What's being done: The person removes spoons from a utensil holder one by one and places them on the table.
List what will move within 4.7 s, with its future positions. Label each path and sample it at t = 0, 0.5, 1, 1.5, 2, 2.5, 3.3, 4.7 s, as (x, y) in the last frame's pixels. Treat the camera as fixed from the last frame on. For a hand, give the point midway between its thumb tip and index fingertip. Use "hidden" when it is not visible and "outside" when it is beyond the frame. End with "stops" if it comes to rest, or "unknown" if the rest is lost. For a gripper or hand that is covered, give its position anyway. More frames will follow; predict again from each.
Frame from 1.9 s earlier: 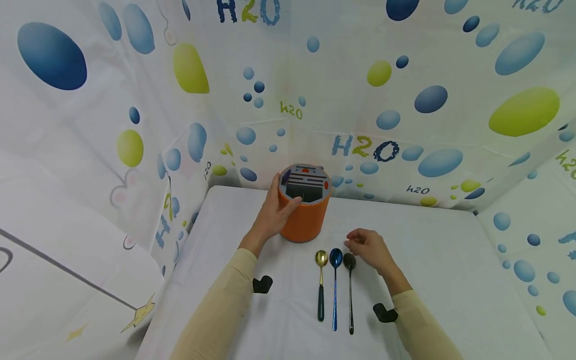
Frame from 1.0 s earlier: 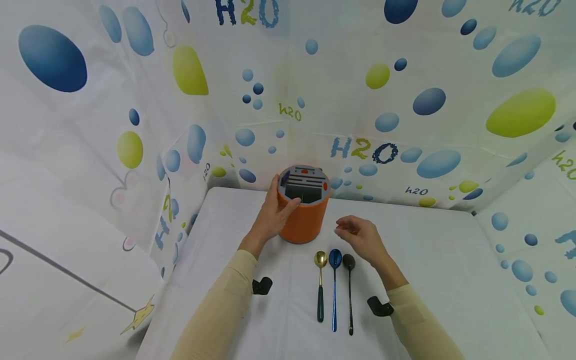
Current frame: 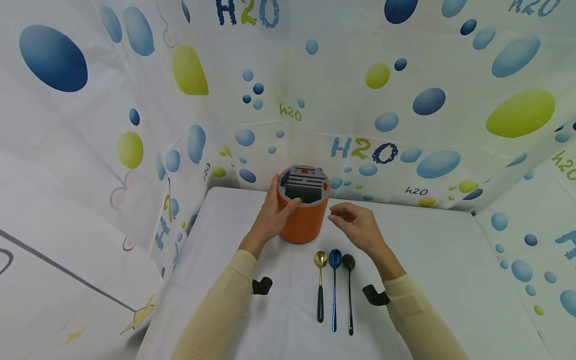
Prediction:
right hand: (323, 215) (321, 208) (316, 199) (307, 191) (303, 185) (299, 180) (291, 177) (281, 170)

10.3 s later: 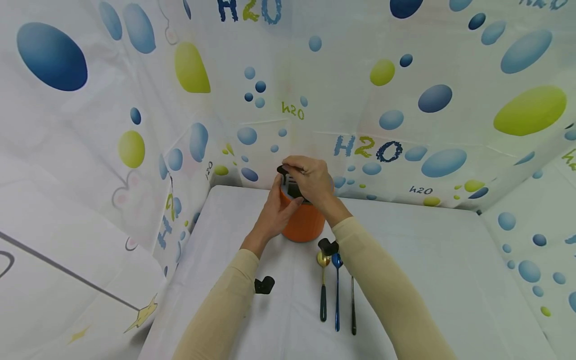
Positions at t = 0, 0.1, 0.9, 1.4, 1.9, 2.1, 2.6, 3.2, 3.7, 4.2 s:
right hand: (275, 166) (275, 165) (276, 163) (276, 163) (276, 162) (278, 160) (279, 157) (278, 153) (277, 151) (276, 148)

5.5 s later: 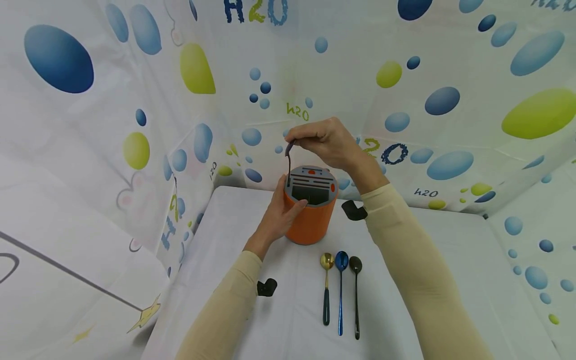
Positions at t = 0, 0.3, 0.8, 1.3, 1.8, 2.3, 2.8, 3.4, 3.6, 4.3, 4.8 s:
purple long-handled spoon: (290, 166) (289, 165) (290, 165) (302, 164) (314, 164) (323, 188) (328, 214) (335, 227) (336, 234) (342, 245) (347, 260)
right hand: (283, 143) (282, 141) (285, 136) (301, 126) (316, 125) (323, 150) (330, 176) (336, 189) (336, 196) (340, 208) (342, 221)

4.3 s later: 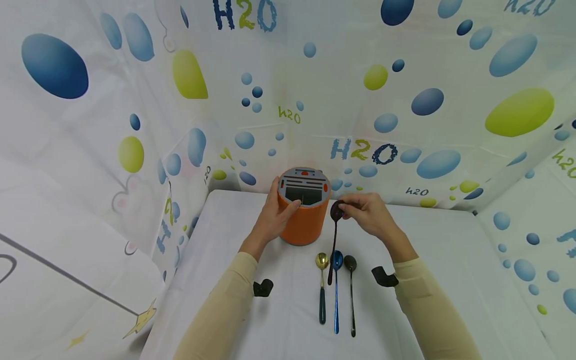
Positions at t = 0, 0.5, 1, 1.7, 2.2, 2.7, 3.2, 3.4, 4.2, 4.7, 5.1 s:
purple long-handled spoon: (334, 243) (339, 257) (350, 271) (360, 284) (363, 288) (365, 291) stops
right hand: (331, 207) (334, 220) (342, 233) (351, 246) (354, 252) (356, 255) (358, 258) stops

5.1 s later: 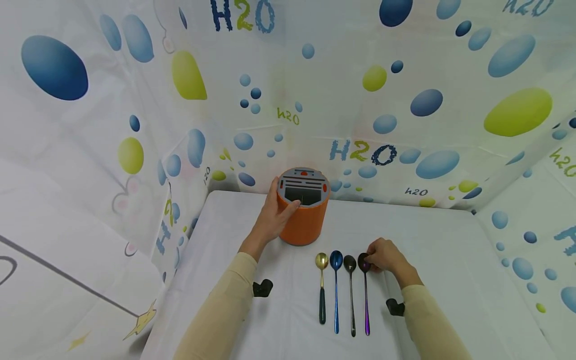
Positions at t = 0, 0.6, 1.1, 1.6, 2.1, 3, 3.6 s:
right hand: (360, 261) (361, 261) (362, 261) (362, 261) (359, 247) (341, 247) (331, 251)

